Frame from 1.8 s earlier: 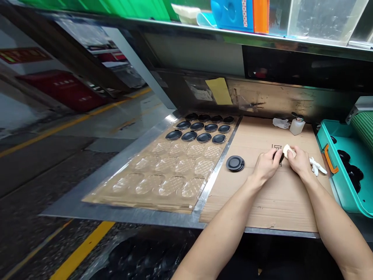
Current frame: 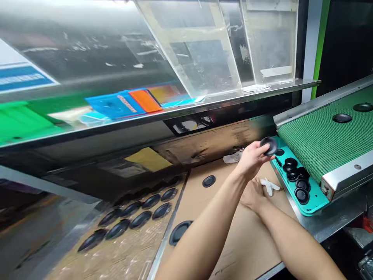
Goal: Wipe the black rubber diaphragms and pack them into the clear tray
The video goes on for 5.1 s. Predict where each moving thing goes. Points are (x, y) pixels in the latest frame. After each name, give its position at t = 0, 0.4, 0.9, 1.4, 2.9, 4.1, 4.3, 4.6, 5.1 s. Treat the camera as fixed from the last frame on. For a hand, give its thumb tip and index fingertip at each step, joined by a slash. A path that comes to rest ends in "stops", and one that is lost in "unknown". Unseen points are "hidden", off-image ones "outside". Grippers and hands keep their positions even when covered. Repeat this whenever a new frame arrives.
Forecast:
black rubber diaphragm: (268, 146) (213, 200) (208, 197) (211, 194) (211, 197) (225, 199) (225, 197) (217, 194) (217, 194)
cream half-round sponge: hidden (227, 190) (215, 195) (217, 199) stops
white twisted cloth: (269, 186) (269, 186) (269, 186) (256, 179) (207, 197) (237, 146) (236, 145) (217, 166) (184, 214)
left hand: (273, 145)/(268, 146) (215, 197)/(216, 188) (199, 189)/(208, 185) (203, 188)/(210, 181) (202, 189)/(208, 188) (219, 185)/(229, 187) (216, 184)/(225, 185) (206, 184)/(216, 184) (207, 187)/(212, 187)

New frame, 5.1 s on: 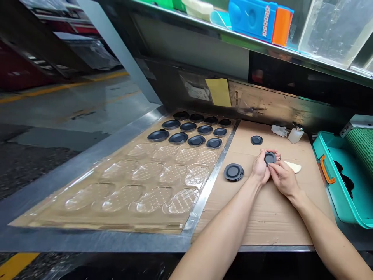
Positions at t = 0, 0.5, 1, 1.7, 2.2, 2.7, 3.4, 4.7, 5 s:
black rubber diaphragm: (270, 159) (268, 159) (271, 160) (269, 158) (270, 155) (273, 160) (273, 161) (274, 166) (277, 169)
cream half-round sponge: (294, 166) (294, 166) (294, 166) (287, 166) (274, 157) (284, 151) (281, 157) (285, 169) (285, 169)
white twisted cloth: (269, 164) (277, 159) (294, 165) (323, 175) (323, 175) (323, 175) (323, 175) (298, 163) (295, 166)
left hand: (262, 148)/(270, 151) (261, 148)/(269, 151) (265, 148)/(272, 152) (264, 151)/(270, 148) (265, 149)/(275, 147) (270, 153)/(279, 152) (271, 154)/(280, 154) (271, 153)/(282, 161) (276, 156)/(284, 168)
right hand: (272, 166)/(268, 163) (273, 166)/(268, 163) (272, 166)/(267, 167) (291, 162)/(290, 157) (269, 164)/(269, 157) (277, 159)/(276, 152) (276, 162)/(277, 157) (288, 158)/(285, 158) (280, 163)/(278, 163)

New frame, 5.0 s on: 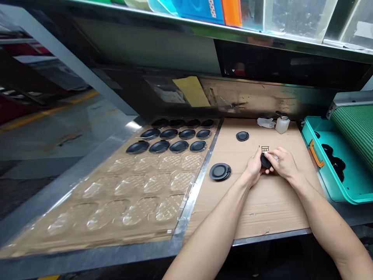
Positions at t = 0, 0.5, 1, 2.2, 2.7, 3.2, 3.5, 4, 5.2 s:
black rubber diaphragm: (265, 161) (265, 161) (268, 163) (268, 166) (260, 156) (262, 157) (257, 155) (257, 152) (263, 155)
cream half-round sponge: (274, 159) (274, 159) (274, 159) (274, 159) (274, 159) (274, 159) (274, 159) (261, 152) (280, 143)
white twisted cloth: (270, 154) (271, 154) (270, 153) (274, 157) (267, 154) (267, 154) (284, 155) (298, 164) (298, 164)
left hand: (263, 147)/(272, 158) (262, 147)/(271, 159) (264, 148)/(272, 161) (266, 149)/(274, 163) (254, 147)/(265, 150) (258, 146)/(262, 155) (251, 144)/(263, 149) (253, 145)/(262, 144) (258, 148)/(267, 146)
right hand: (267, 154)/(266, 154) (271, 155)/(271, 156) (271, 157)/(269, 159) (278, 158)/(276, 162) (269, 153)/(266, 154) (265, 157)/(263, 158) (279, 154)/(279, 155) (262, 158)/(261, 151) (278, 147)/(275, 144)

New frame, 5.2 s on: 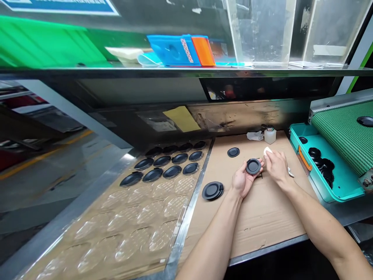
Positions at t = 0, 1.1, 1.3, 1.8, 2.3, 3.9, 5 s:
black rubber diaphragm: (253, 166) (252, 171) (250, 174) (250, 190) (249, 207) hidden hidden
stack of black rubber diaphragms: (213, 191) (213, 191) (213, 191) (213, 191) (213, 191) outside (272, 275)
cream half-round sponge: (268, 152) (260, 158) (259, 160) (255, 167) (256, 168) (261, 170) (261, 170)
left hand: (247, 161)/(256, 158) (248, 167)/(253, 164) (242, 168)/(253, 167) (260, 199)/(235, 184) (248, 196)/(249, 200) outside outside/(276, 258)
right hand: (265, 157)/(264, 154) (261, 167)/(258, 161) (260, 174)/(256, 171) (257, 174)/(256, 171) (256, 174)/(256, 170) outside outside

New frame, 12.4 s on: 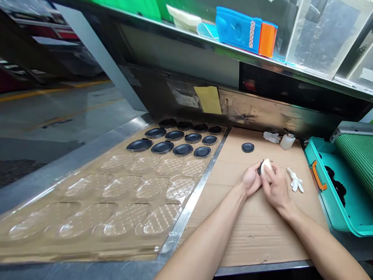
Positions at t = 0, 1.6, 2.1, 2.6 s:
cream half-round sponge: (266, 166) (273, 174) (272, 162) (269, 168)
right hand: (267, 172)/(265, 163) (273, 172)/(271, 169) (272, 167)/(274, 159) (271, 168)/(274, 160)

